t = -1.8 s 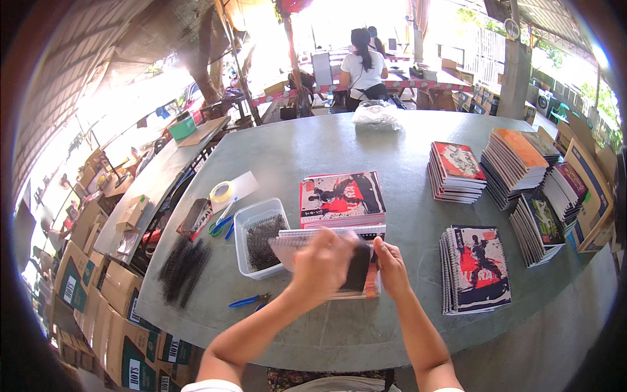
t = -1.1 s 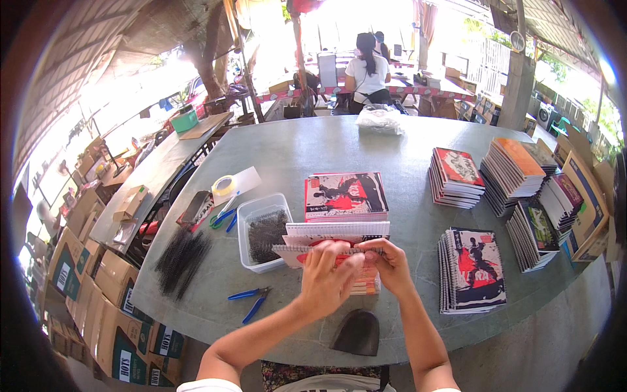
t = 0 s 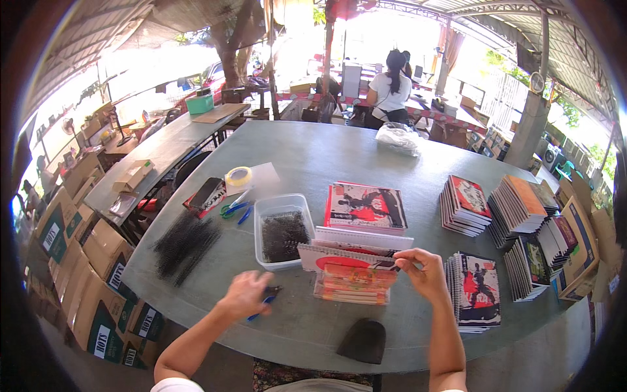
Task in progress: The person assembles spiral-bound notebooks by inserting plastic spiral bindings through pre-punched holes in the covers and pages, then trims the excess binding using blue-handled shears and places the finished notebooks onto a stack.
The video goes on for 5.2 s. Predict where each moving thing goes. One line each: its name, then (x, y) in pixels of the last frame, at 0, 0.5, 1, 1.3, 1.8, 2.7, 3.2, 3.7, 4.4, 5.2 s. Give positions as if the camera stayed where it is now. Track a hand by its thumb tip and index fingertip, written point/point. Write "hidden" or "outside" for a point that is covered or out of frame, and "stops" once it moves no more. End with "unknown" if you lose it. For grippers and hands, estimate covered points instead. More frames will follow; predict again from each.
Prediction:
blue-handled cutters: (265, 299) (287, 271) (282, 254) (278, 237) (277, 257) (247, 295) stops
ninja-cover notebook: (348, 263) (352, 261) (343, 259) (349, 253) (349, 255) (479, 281) (477, 297) (479, 291) stops
ninja-cover notebook: (362, 240) (362, 240) (362, 240) (362, 240) (362, 240) (362, 240) (362, 240) (353, 251) (342, 258) (348, 254)
black plastic spiral coil: (348, 253) (349, 246) (340, 244) (347, 237) (347, 237) hidden hidden hidden hidden hidden
left hand: (270, 305)/(275, 282) (293, 286)/(294, 281) (299, 260)/(294, 264) (286, 247)/(280, 244) (287, 246)/(304, 255) (216, 275)/(210, 268) (179, 285)/(174, 280) (183, 271)/(182, 272) (303, 279)/(296, 267) (304, 248)/(301, 243)
right hand: (394, 263)/(394, 251) (310, 246)/(317, 241) (304, 243)/(311, 239) (303, 236)/(313, 233) (304, 235)/(315, 232) (506, 273)/(498, 261) (499, 292)/(502, 288) (405, 232)/(404, 227) (312, 252)/(314, 242) (314, 249)/(316, 244)

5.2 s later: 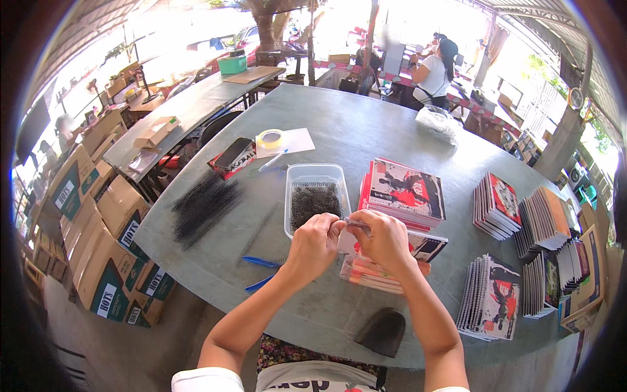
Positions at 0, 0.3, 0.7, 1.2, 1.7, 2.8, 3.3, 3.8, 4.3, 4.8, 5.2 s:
black rubber pad: (382, 332) (382, 332) (382, 332) (382, 332) (348, 259) (380, 264) (386, 247) (394, 265) (404, 272) (390, 318) (376, 328)
black plastic spiral coil: (294, 218) (302, 210) (310, 216) (310, 220) (321, 213) (366, 225) (372, 223) (387, 224) (387, 226) (384, 225) (388, 231)
left hand: (340, 226)/(337, 219) (330, 227)/(334, 211) (327, 220)/(328, 215) (375, 313)/(371, 298) (336, 241)/(335, 227) (366, 241)/(376, 228) (372, 227)/(382, 213) (385, 237)/(394, 225) (401, 250)/(408, 239) (393, 294)/(400, 286) (407, 250)/(412, 240)
right hand: (351, 228)/(353, 222) (355, 224)/(356, 218) (339, 226)/(341, 217) (338, 219)/(341, 207) (372, 233)/(372, 229) (417, 245)/(414, 243) (413, 241)/(406, 241) (420, 235)/(408, 238) (435, 229)/(406, 238) (421, 239)/(410, 230) (422, 249)/(423, 235)

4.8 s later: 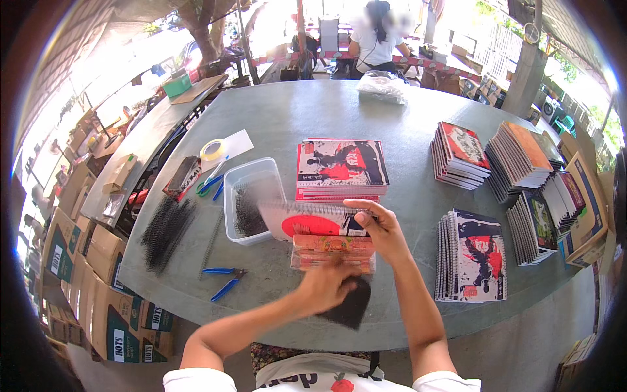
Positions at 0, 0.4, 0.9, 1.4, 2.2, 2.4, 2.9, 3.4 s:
black rubber pad: (348, 303) (337, 315) stops
blue-handled cutters: (226, 279) (226, 279) (226, 279) (226, 279) (257, 223) (254, 221) (247, 230) (263, 227)
ninja-cover notebook: (315, 221) (320, 224) (311, 228) (323, 224) (312, 220) (311, 218) (313, 219) (332, 225)
black plastic spiral coil: (313, 208) (318, 214) (311, 217) (318, 213) (308, 203) (311, 200) (321, 197) hidden
left hand: (348, 276)/(352, 267) (338, 230)/(340, 218) (374, 226)/(372, 217) (293, 261)/(287, 246) (268, 235)/(270, 235) (267, 232)/(266, 237) (253, 221)/(270, 223) (257, 241)/(255, 229)
right hand: (355, 213)/(343, 206) (363, 223)/(359, 208) (369, 233)/(371, 223) (365, 224)/(378, 196) (272, 208)/(274, 200) (273, 207)/(278, 199) (276, 199)/(286, 192) (289, 208)/(295, 198)

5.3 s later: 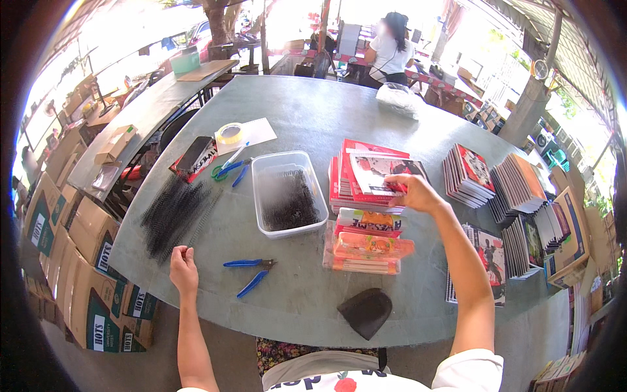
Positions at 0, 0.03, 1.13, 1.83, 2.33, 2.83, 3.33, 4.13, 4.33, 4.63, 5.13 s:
black rubber pad: (365, 313) (365, 313) (365, 313) (365, 313) (365, 313) (365, 313) (365, 313) (365, 313) (370, 314) (305, 209) (310, 209)
ninja-cover notebook: (387, 174) (387, 173) (381, 210) (364, 224) (377, 225) (379, 225) (378, 227) (373, 221) (374, 222) (373, 223) (365, 228)
black plastic spiral coil: hidden hidden hidden hidden (279, 220) (288, 218) (291, 216) (292, 206) (297, 204) (318, 209) (334, 215)
left hand: (187, 249)/(183, 249) (185, 248)/(182, 248) (274, 222)/(279, 209) (287, 232)/(283, 210) (310, 225)/(307, 210) (323, 224)/(319, 212) (322, 219)/(325, 209) (305, 211)/(302, 204) (354, 275)/(352, 265) (325, 246)/(334, 225) (316, 222)/(324, 206)
right hand: (390, 205)/(384, 182) (391, 203)/(386, 182) (382, 197)/(374, 186) (352, 227)/(357, 215) (332, 218)/(335, 210) (336, 220)/(339, 213) (331, 220)/(334, 213) (332, 207)/(332, 194) (331, 208)/(328, 194) (372, 218)/(375, 210) (364, 226)/(362, 220)

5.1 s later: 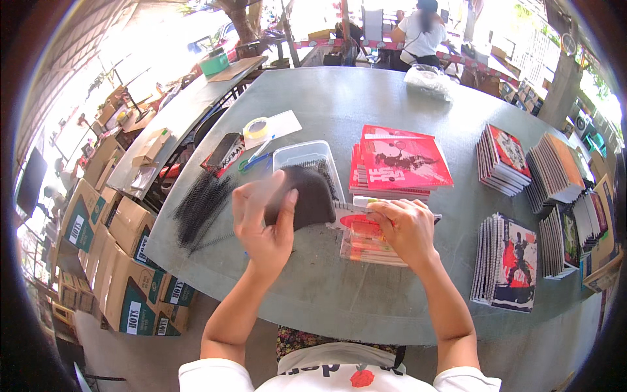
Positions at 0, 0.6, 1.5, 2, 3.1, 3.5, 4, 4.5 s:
black rubber pad: (304, 198) (353, 246) (363, 190) (384, 197) (381, 279) stops
blue-handled cutters: (263, 258) (263, 258) (263, 258) (263, 258) (263, 258) (263, 258) (263, 258) (284, 244)
ninja-cover notebook: (377, 217) (377, 208) (393, 216) (413, 218) (361, 218) (362, 212) (387, 212) (369, 201)
black plastic spiral coil: (335, 204) (350, 188) hidden hidden (366, 207) (366, 197) (386, 202) (368, 177)
left hand: (318, 212)/(323, 195) (347, 231)/(359, 215) (365, 196)/(373, 176) (387, 208)/(397, 192) (429, 224)/(431, 214) (426, 219)/(426, 213) (363, 226)/(364, 203) (284, 254)/(284, 242)
right hand: (374, 215)/(371, 208) (414, 213)/(411, 207) (419, 214)/(411, 209) (435, 205)/(410, 205) (416, 224)/(414, 216) (418, 221)/(416, 214) (429, 218)/(426, 207) (371, 186)/(376, 162)

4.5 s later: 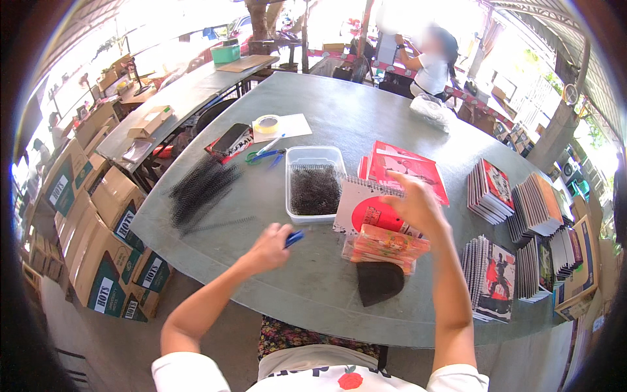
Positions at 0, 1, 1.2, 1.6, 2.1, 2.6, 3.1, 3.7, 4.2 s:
blue-handled cutters: (293, 238) (327, 209) (325, 213) (302, 229) (290, 234) (286, 241) (287, 247) (283, 248) (275, 241)
ninja-cover notebook: (380, 210) (388, 213) (385, 214) (426, 215) (492, 266) (495, 287) (499, 284) (512, 251) (509, 234)
stack of spiral-bound ninja notebooks: (489, 280) (489, 280) (489, 280) (489, 280) (489, 280) (489, 280) (489, 286) (502, 255) (500, 238)
black plastic spiral coil: (382, 188) (391, 196) (387, 197) (436, 194) hidden hidden hidden hidden hidden
left hand: (289, 249)/(290, 237) (331, 204)/(342, 212) (332, 206)/(333, 206) (302, 238)/(298, 225) (287, 239)/(285, 221) (281, 246)/(278, 227) (283, 252)/(276, 231) (280, 255)/(273, 233) (276, 251)/(263, 231)
right hand: (384, 196)/(391, 176) (346, 186)/(353, 183) (347, 186)/(352, 183) (442, 213)/(446, 204) (511, 283)/(515, 273) (512, 303)/(518, 289) (501, 313)/(477, 303) (505, 262)/(499, 262) (433, 224)/(435, 195)

